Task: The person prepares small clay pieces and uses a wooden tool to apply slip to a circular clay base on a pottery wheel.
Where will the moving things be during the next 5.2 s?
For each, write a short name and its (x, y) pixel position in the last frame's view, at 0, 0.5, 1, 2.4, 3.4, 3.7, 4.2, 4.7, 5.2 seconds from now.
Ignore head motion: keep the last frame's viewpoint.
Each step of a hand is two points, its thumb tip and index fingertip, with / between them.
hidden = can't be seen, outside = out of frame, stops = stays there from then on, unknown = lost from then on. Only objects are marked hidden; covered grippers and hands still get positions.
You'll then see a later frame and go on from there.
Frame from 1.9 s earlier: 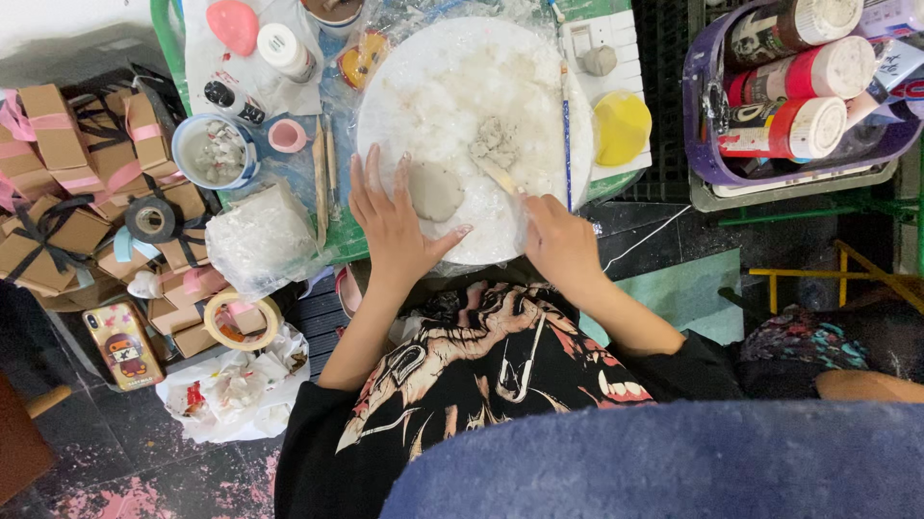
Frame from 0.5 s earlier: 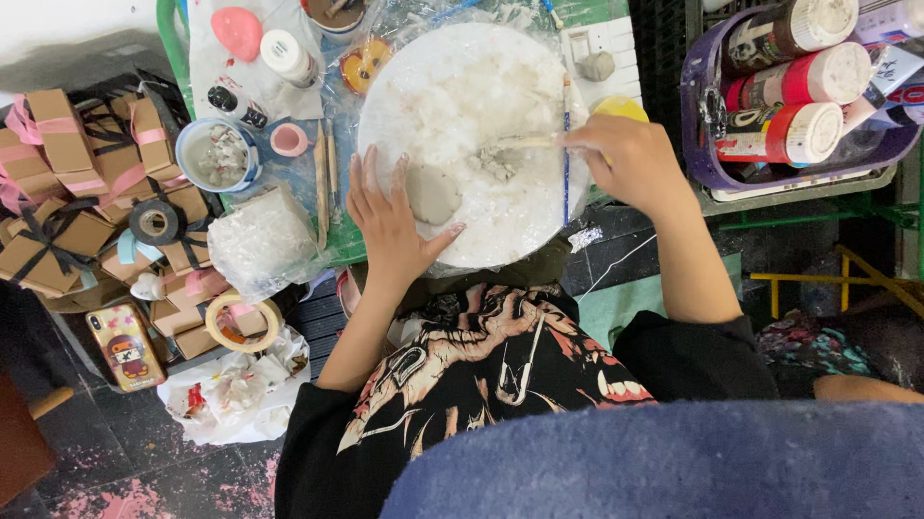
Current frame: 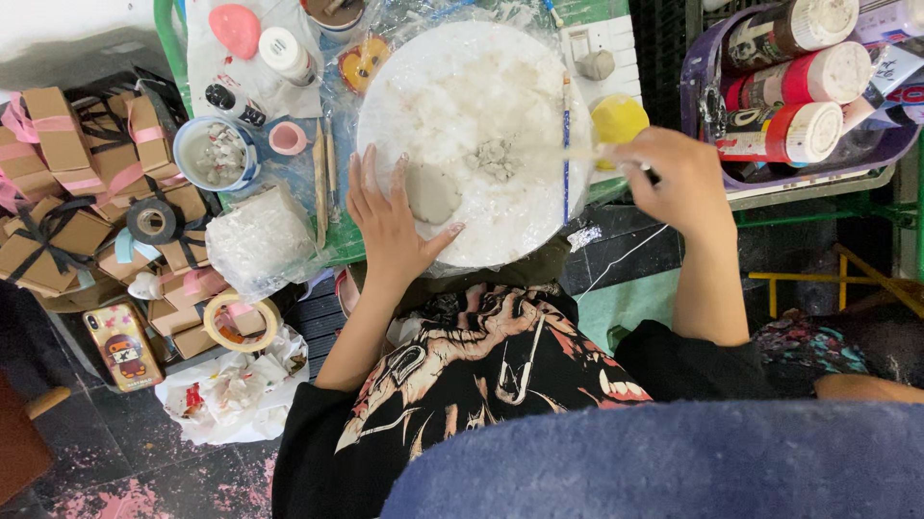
flat wooden modelling tool: (577, 153) (533, 166) (541, 150) (532, 152) (525, 147) stops
small heap of grey clay scraps: (495, 159) (492, 153) (494, 151) (491, 153) (474, 145) stops
left hand: (464, 222)/(401, 159) (465, 231)/(404, 154) (463, 225)/(396, 154) (458, 223)/(396, 154) (363, 161)/(313, 108) (358, 155)/(308, 104) (331, 158)/(307, 120) (333, 188)/(314, 164) (252, 170)/(208, 144)
right hand: (626, 161)/(610, 151) (573, 168)/(560, 156) (576, 155)/(571, 142) (559, 167)/(551, 159) (525, 36)/(500, 9) (517, 19)/(505, 7) (498, 20)/(495, 7) outside (520, 10)/outside

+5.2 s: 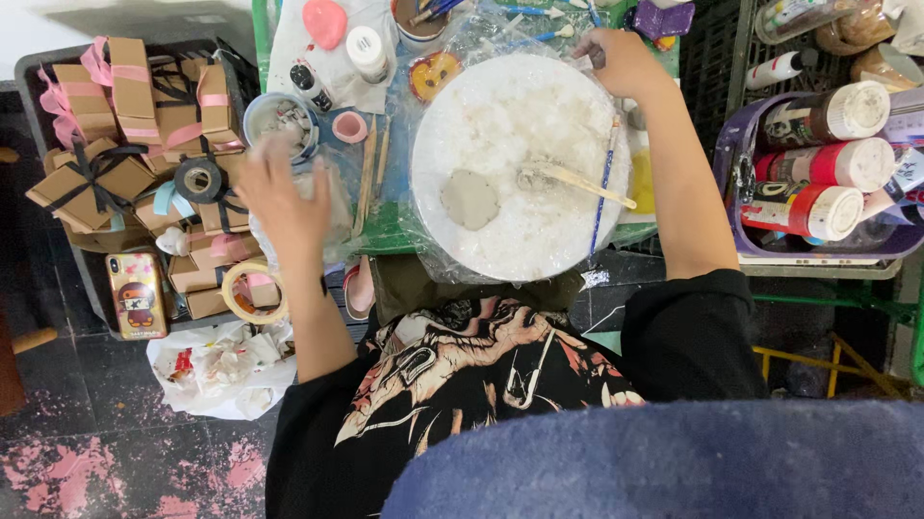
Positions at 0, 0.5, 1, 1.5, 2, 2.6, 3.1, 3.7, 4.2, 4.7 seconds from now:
blue tub of clay pieces: (280, 125) (284, 125) (263, 111) (511, 128) stops
left hand: (320, 162)/(289, 131) (323, 152)/(250, 81) (305, 141)/(218, 71) (506, 175)/(523, 70) (517, 173)/(514, 66) (460, 183)/(436, 120) (458, 183)/(448, 131) (467, 178)/(466, 134) (516, 164)/(499, 112) (452, 168)/(451, 135)
right hand: (582, 69)/(576, 50) (591, 60)/(602, 45) (606, 51)/(611, 36) (617, 119)/(601, 102) (518, 150)/(523, 135) (522, 135)/(530, 112) (522, 133)/(528, 117) (541, 112)/(542, 94) (523, 120)/(525, 98) (542, 111)/(543, 87)

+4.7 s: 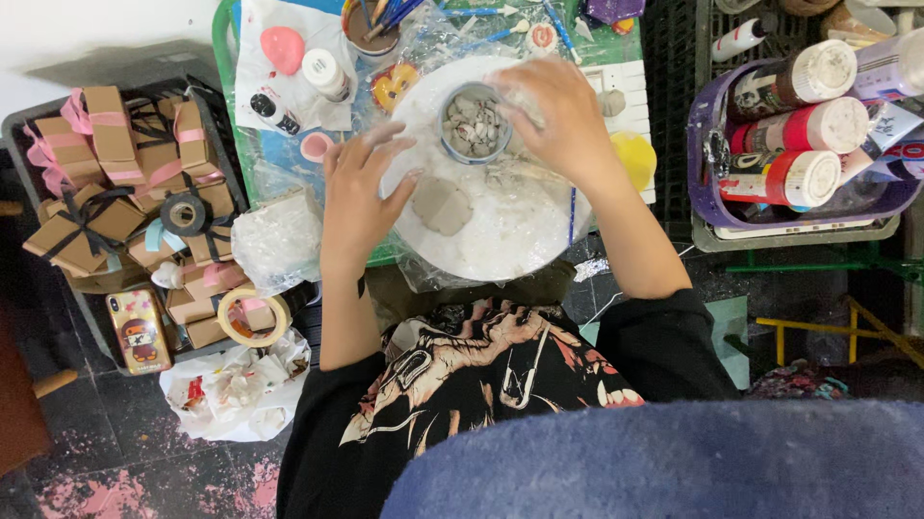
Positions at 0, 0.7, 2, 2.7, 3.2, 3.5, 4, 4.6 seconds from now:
flat wooden modelling tool: (552, 176) (552, 176) (553, 162) (539, 185) (561, 171) (544, 169) (550, 190) (560, 203)
blue tub of clay pieces: (474, 124) (474, 124) (449, 99) (458, 94) stops
left hand: (417, 176)/(410, 143) (422, 229)/(405, 191) (457, 162)/(402, 88) (440, 183)/(398, 130) stops
right hand: (500, 107)/(496, 83) (640, 149)/(641, 132) (567, 180)/(562, 166) (564, 210)/(561, 201) (584, 190)/(585, 181) (570, 195)/(559, 184) (592, 220)/(575, 208) (583, 219)/(584, 216)

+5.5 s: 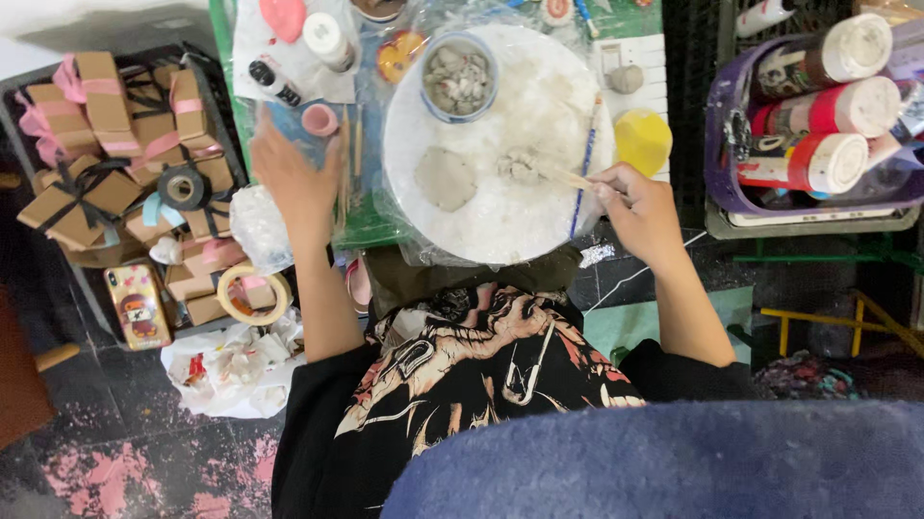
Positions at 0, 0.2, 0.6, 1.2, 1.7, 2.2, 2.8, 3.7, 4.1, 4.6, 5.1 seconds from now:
flat wooden modelling tool: (566, 176) (574, 179) (567, 178) (594, 187) (566, 193) (532, 199) (589, 187) (546, 185) (579, 167) (573, 192) (564, 198)
small pink cup: (319, 120) (323, 122) (310, 133) (491, 175) (517, 181) (513, 166) (488, 153) (467, 193) (459, 174) (506, 175) (518, 176)
left hand: (338, 141)/(260, 105) (348, 137)/(268, 99) (337, 142)/(263, 121) (492, 196)/(488, 153) (520, 188)/(517, 160) (507, 167)/(504, 149) (503, 162)/(484, 128) (489, 194)/(470, 168) (482, 183)/(455, 151) (507, 196)/(504, 150) (514, 195)/(513, 153)
right hand: (599, 189)/(593, 179) (607, 183)/(594, 180) (602, 189)/(592, 178) (614, 195)/(620, 188) (579, 203)/(591, 196) (560, 227)/(552, 217) (606, 202)/(620, 201) (564, 207)/(572, 205) (591, 187)/(601, 185) (595, 209)/(597, 205) (596, 233)/(580, 218)

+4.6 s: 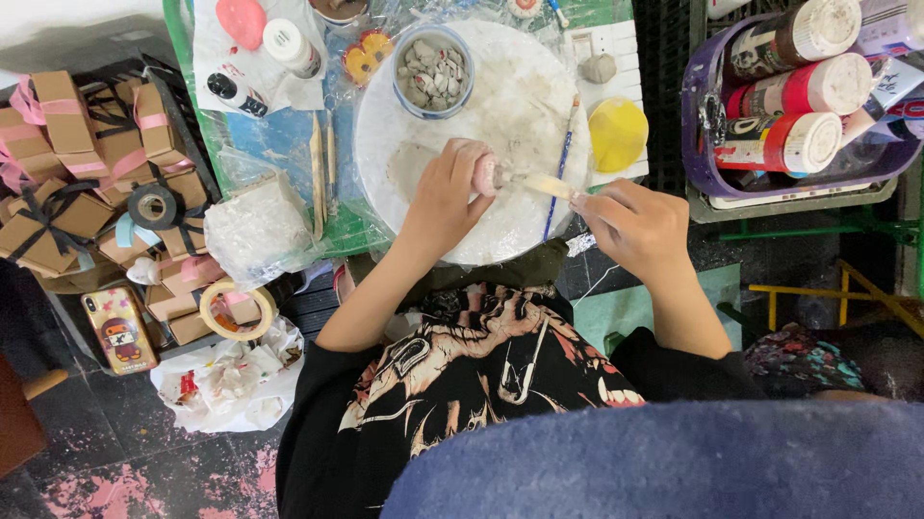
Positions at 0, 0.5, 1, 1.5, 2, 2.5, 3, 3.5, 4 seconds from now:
flat wooden modelling tool: (556, 187) (547, 194) (550, 194) (586, 194) (567, 195) (556, 190) (556, 141) (521, 164) (571, 137)
small pink cup: (485, 174) (497, 175) (510, 183) (496, 179) (508, 191) (490, 176) (444, 182) (418, 183) (422, 183)
left hand: (490, 194)/(484, 148) (498, 192)/(493, 150) (495, 188)/(499, 159) (506, 187)/(501, 156) (508, 200)/(515, 165) (491, 177)/(494, 151) (459, 187)/(452, 159) (442, 182)/(424, 162) (441, 183)/(426, 161)
right hand: (579, 204)/(581, 200) (581, 228)/(564, 214) (587, 227)/(572, 212) (620, 197)/(622, 188) (595, 193)/(595, 184) (604, 190)/(597, 181) (575, 155)/(576, 138) (547, 179)/(544, 169) (602, 153)/(597, 140)

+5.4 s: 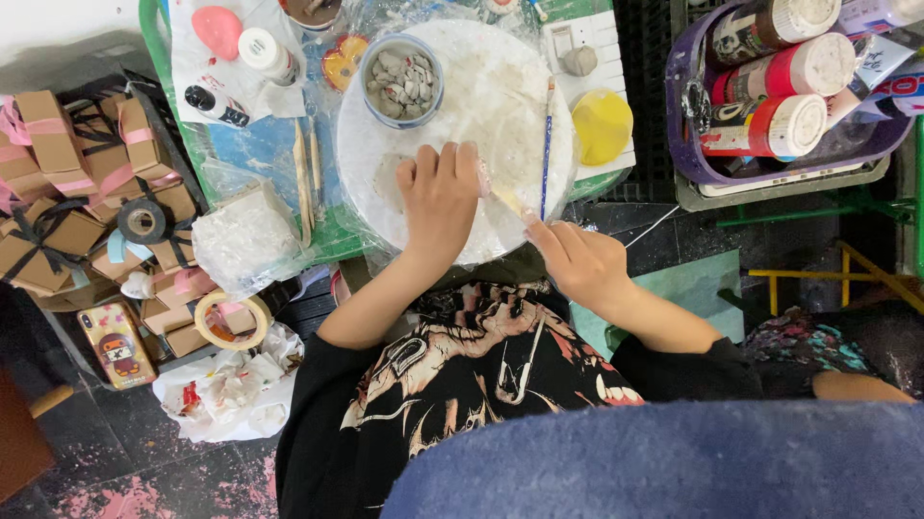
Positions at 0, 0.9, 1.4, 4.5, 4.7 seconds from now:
flat wooden modelling tool: (510, 199) (545, 193) (546, 188) (497, 192) (497, 192)
small pink cup: (481, 177) (487, 191) (479, 180) (478, 90) (469, 110)
round yellow sponge: (601, 127) (601, 127) (601, 127) outside (512, 61)
left hand: (462, 172)/(466, 150) (500, 188)/(498, 168) (482, 181)/(481, 156) (497, 113)/(481, 58) (495, 130)/(470, 76)
right hand: (540, 234)/(530, 216) (576, 195)/(568, 182) (588, 197)/(585, 184) (521, 6)/outside (509, 97)/(520, 26)

